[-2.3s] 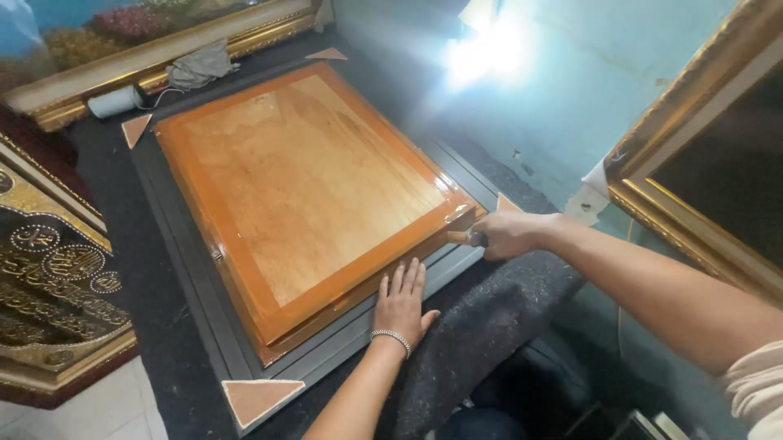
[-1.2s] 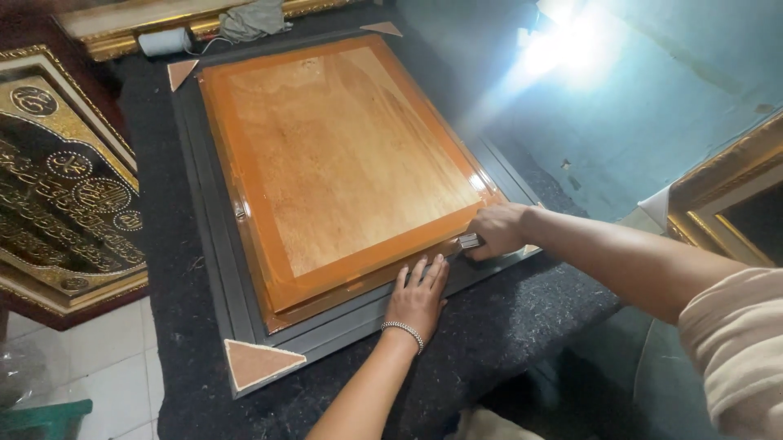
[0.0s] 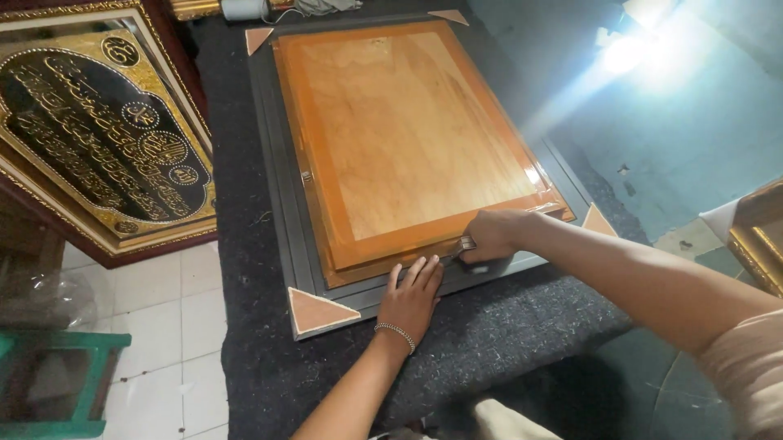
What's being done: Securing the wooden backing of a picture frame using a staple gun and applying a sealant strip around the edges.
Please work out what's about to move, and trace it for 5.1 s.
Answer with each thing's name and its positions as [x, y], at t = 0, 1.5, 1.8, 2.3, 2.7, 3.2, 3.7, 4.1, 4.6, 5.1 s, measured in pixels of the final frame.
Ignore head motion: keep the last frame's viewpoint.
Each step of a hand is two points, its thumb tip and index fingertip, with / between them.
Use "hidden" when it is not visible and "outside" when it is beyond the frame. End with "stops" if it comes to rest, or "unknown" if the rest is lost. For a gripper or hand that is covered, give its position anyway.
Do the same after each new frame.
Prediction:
metal staple gun with yellow handle: [462, 247] [360, 281] [346, 281] [336, 284] [419, 320] [462, 344] stops
left hand: [436, 298]/[439, 267] [346, 328]/[334, 284] [344, 328]/[329, 285] [340, 328]/[328, 288] [337, 330]/[332, 289] [413, 326]/[415, 278] [421, 323]/[419, 272] [420, 324]/[417, 273] [419, 324]/[418, 274] [417, 326]/[418, 290]
right hand: [464, 257]/[471, 247] [357, 294]/[376, 279] [341, 294]/[363, 279] [332, 303]/[357, 283] [411, 336]/[432, 319] [454, 299]/[460, 291] [436, 266]/[441, 261] [449, 250]/[455, 248] [421, 269]/[432, 263] [598, 323]/[587, 329]

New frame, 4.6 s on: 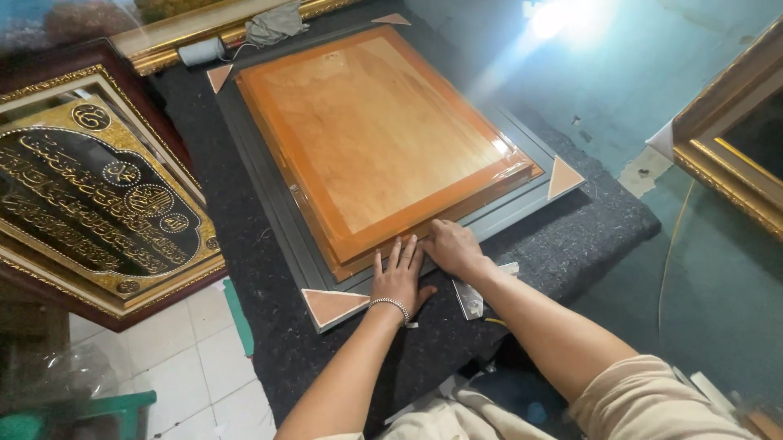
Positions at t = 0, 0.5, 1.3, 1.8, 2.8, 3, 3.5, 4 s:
metal staple gun with yellow handle: [473, 297] [473, 297] [464, 342] [435, 313] [458, 303] stops
left hand: [434, 291]/[422, 247] [433, 292]/[426, 261] [395, 345]/[391, 315] [359, 411]/[357, 383] [80, 353]/[106, 328] [94, 311]/[123, 293] [243, 192]/[250, 199] [250, 162]/[253, 178]
right hand: [424, 243]/[433, 236] [592, 253]/[584, 260] [455, 335]/[454, 337] [434, 346]/[436, 310] [294, 324]/[341, 315] [313, 300]/[350, 299] [345, 266]/[376, 293] [348, 271]/[358, 295]

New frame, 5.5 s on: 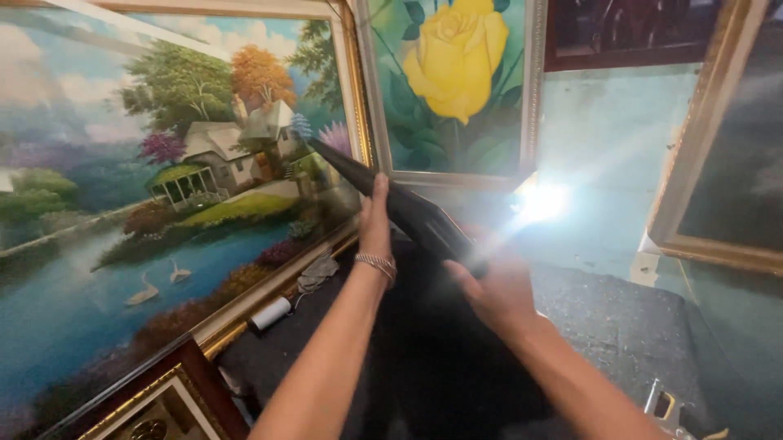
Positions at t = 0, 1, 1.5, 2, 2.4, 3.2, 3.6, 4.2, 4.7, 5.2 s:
dark picture frame with wooden backing: [410, 214] [338, 246] [324, 267] [358, 264] [394, 281] [387, 263] [407, 243] [437, 233] [440, 296] [440, 314]
left hand: [387, 154]/[373, 185] [177, 146]/[172, 168] [121, 201]/[108, 217] [85, 210]/[90, 211] [126, 182]/[139, 171] [185, 193]/[208, 232] [238, 167]/[246, 203] [309, 187]/[306, 210] [351, 235]/[337, 250] [359, 263]/[345, 275]
right hand: [443, 254]/[467, 239] [241, 177]/[233, 132] [199, 171]/[213, 144] [177, 177]/[214, 146] [202, 161]/[245, 133] [409, 114]/[431, 83] [600, 118]/[653, 104] [641, 195]/[646, 226] [611, 282]/[637, 318] [592, 321]/[603, 350]

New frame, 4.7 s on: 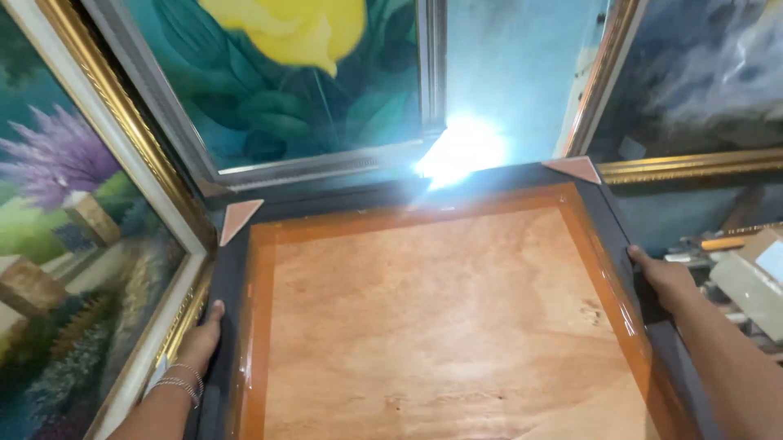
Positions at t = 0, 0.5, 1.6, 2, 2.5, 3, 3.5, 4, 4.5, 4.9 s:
dark picture frame with wooden backing: [434, 348] [426, 359] [419, 343] stops
metal staple gun with yellow handle: hidden [679, 345] [698, 361] [700, 380] outside outside outside outside outside outside
left hand: [222, 302]/[202, 331] [249, 325]/[231, 351] outside/[647, 422] outside/[652, 413] outside outside outside outside outside outside
right hand: [629, 247]/[655, 276] [596, 288]/[614, 316] [765, 392]/[717, 359] [738, 408]/[719, 369] outside outside outside outside outside outside

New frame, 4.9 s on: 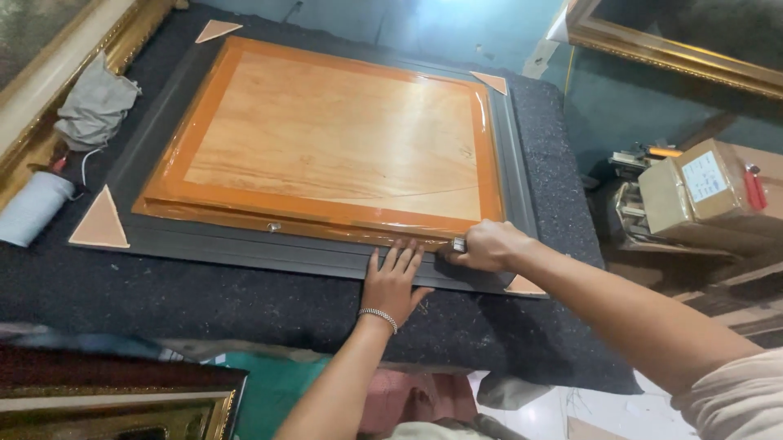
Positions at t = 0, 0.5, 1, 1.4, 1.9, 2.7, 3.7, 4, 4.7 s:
metal staple gun with yellow handle: [458, 247] [442, 245] [447, 237] [478, 249] [400, 247] [370, 236] [272, 225] [246, 227] [243, 222]
left hand: [430, 290]/[422, 248] [427, 290]/[418, 248] [429, 291]/[422, 248] [429, 289]/[432, 249] [360, 281]/[354, 239] [355, 280]/[348, 241] [229, 270]/[209, 217] [216, 265]/[202, 218] [213, 265]/[199, 220]
right hand: [443, 258]/[471, 259] [430, 255]/[459, 257] [428, 241]/[448, 247] [483, 255]/[482, 257] [389, 255]/[403, 251] [360, 247]/[386, 247] [261, 236]/[280, 234] [247, 241]/[263, 239] [231, 242]/[263, 235]

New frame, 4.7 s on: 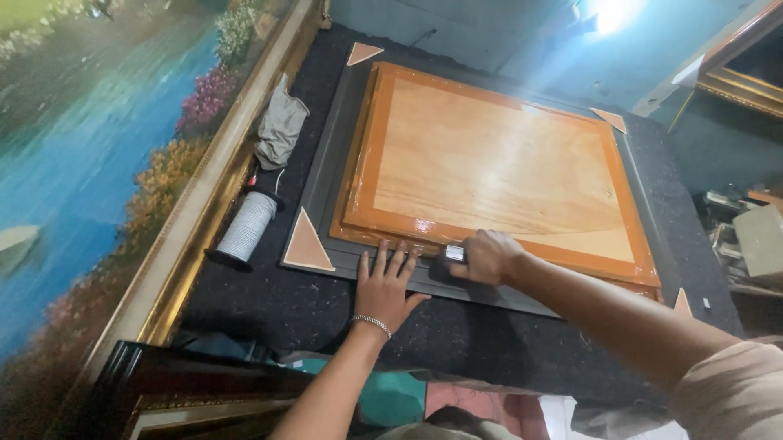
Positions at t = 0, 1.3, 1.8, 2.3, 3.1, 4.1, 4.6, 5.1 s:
metal staple gun with yellow handle: [454, 255] [444, 254] [443, 252] [476, 251] [364, 231] [348, 231] [437, 240] [439, 253]
left hand: [430, 296]/[417, 251] [422, 296]/[414, 252] [422, 296]/[412, 252] [421, 295]/[412, 252] [355, 283]/[329, 231] [350, 283]/[327, 232] [354, 283]/[331, 232] [346, 281]/[330, 233]
right hand: [450, 275]/[468, 269] [433, 263]/[458, 267] [437, 270]/[464, 270] [470, 262]/[495, 268] [353, 245]/[382, 242] [340, 246]/[376, 245] [423, 238]/[447, 256] [437, 272]/[441, 263]

